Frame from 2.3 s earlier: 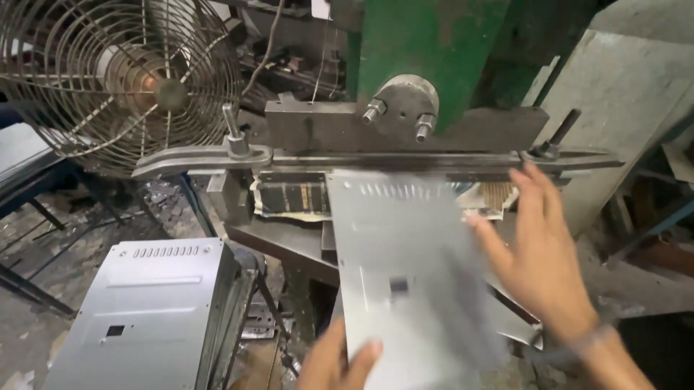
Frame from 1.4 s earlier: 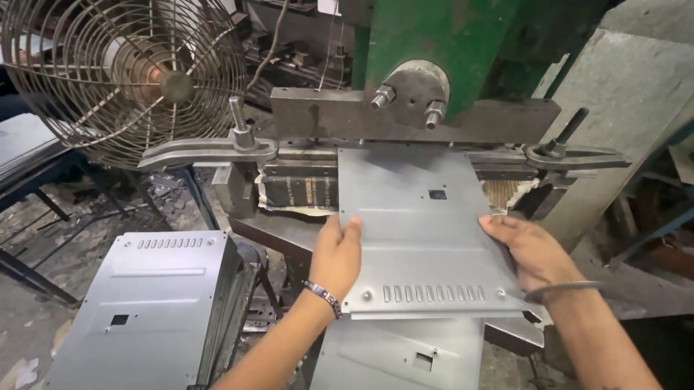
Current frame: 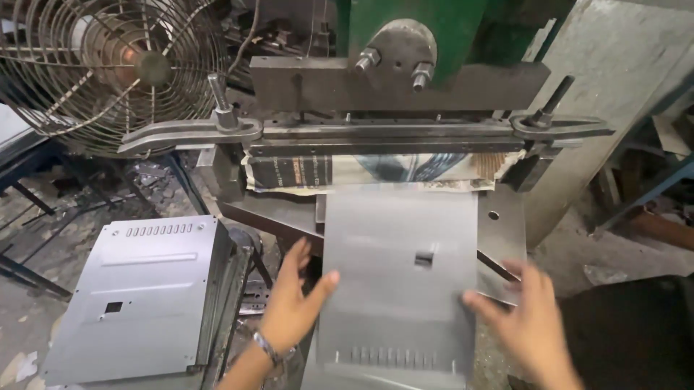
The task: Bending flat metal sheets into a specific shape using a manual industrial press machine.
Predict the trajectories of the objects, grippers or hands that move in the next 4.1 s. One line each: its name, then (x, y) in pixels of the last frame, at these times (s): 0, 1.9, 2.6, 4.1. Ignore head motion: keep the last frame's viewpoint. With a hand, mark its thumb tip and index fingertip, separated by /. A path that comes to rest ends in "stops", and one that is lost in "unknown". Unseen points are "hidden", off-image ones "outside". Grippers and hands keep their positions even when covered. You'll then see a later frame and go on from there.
vented gray metal sheet: (399, 284) (385, 334) stops
vented gray metal sheet: (141, 295) hidden (148, 349) (407, 217)
vented gray metal sheet: hidden hidden (158, 342) (150, 291)
right hand: (466, 295)/(503, 269) (422, 315)/(452, 298) (415, 323)/(432, 307) (460, 211)/(453, 218)

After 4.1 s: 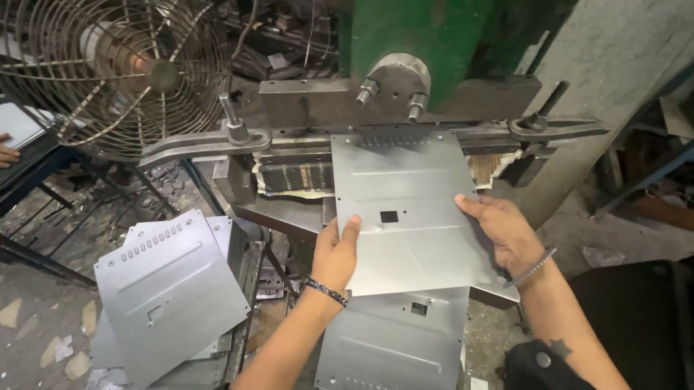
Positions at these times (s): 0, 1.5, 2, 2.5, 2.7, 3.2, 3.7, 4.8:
vented gray metal sheet: (406, 209) (387, 226) (426, 243) (411, 194) (415, 194) (417, 195) (417, 197) (395, 310)
left hand: (355, 217)/(363, 215) (318, 215)/(334, 198) (339, 257)/(357, 260) (345, 196)/(358, 205) (344, 197)/(358, 205) (347, 199)/(359, 211) (349, 198)/(360, 215) (343, 292)/(331, 280)
right hand: (459, 199)/(453, 205) (433, 265)/(451, 218) (470, 259)/(468, 255) (451, 194)/(446, 195) (451, 197)/(445, 200) (452, 197)/(447, 202) (455, 198)/(449, 204) (431, 319)/(455, 312)

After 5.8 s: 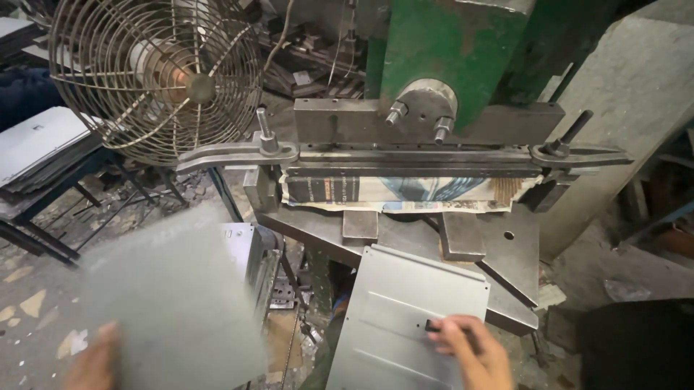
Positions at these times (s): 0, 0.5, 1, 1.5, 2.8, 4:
vented gray metal sheet: (173, 309) (431, 223) (440, 222) (439, 256) (441, 223) (402, 256)
left hand: (133, 316)/(134, 287) (378, 205)/(375, 206) (379, 206)/(382, 209) (372, 312)/(374, 293) (375, 221)/(381, 226) (334, 292)/(335, 277)
right hand: (455, 325)/(446, 322) (481, 218)/(477, 223) (481, 213)/(475, 220) (460, 226)/(478, 185) (480, 221)/(474, 229) (456, 298)/(453, 288)

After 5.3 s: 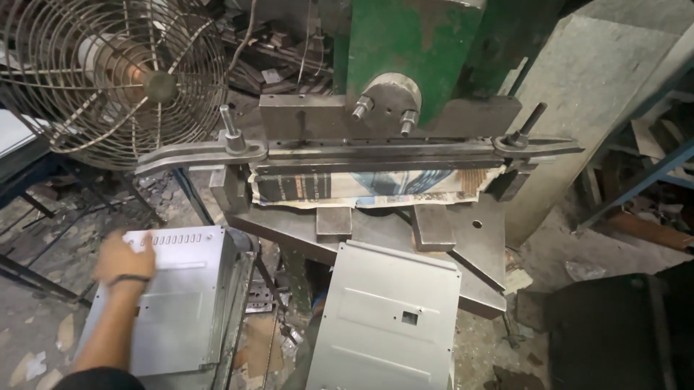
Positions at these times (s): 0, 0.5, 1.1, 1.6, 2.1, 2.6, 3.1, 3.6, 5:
vented gray metal sheet: (165, 295) (209, 292) (287, 288) (410, 225) (412, 225) (401, 290) (395, 255) (412, 221) (392, 328)

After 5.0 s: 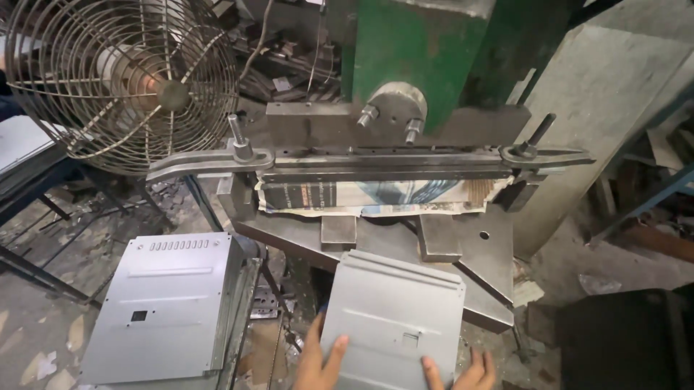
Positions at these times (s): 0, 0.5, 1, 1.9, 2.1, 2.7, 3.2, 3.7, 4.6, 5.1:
vented gray metal sheet: (163, 305) (163, 305) (223, 287) (394, 237) (402, 229) (409, 225) (408, 231) (352, 322) (406, 229) (408, 231)
left hand: (343, 337)/(321, 312) (237, 252)/(241, 253) unknown

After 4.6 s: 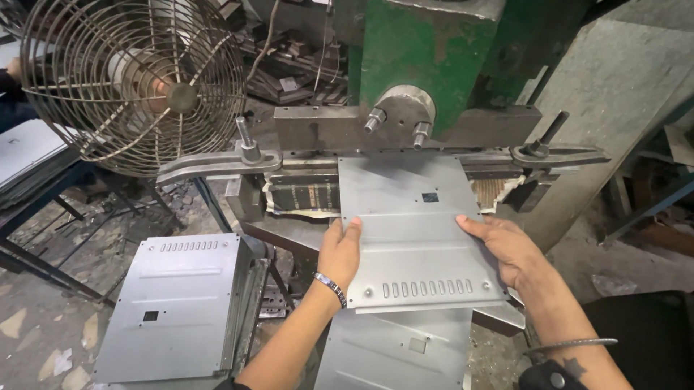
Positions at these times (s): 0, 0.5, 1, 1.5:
vented gray metal sheet: (414, 230) (414, 231) (410, 273) (402, 333)
left hand: (356, 218)/(357, 214) (359, 218)/(361, 219) (347, 290)/(330, 258) (350, 321)/(334, 307)
right hand: (461, 219)/(459, 225) (462, 219)/(455, 224) (470, 289)/(496, 274) (435, 347)/(462, 336)

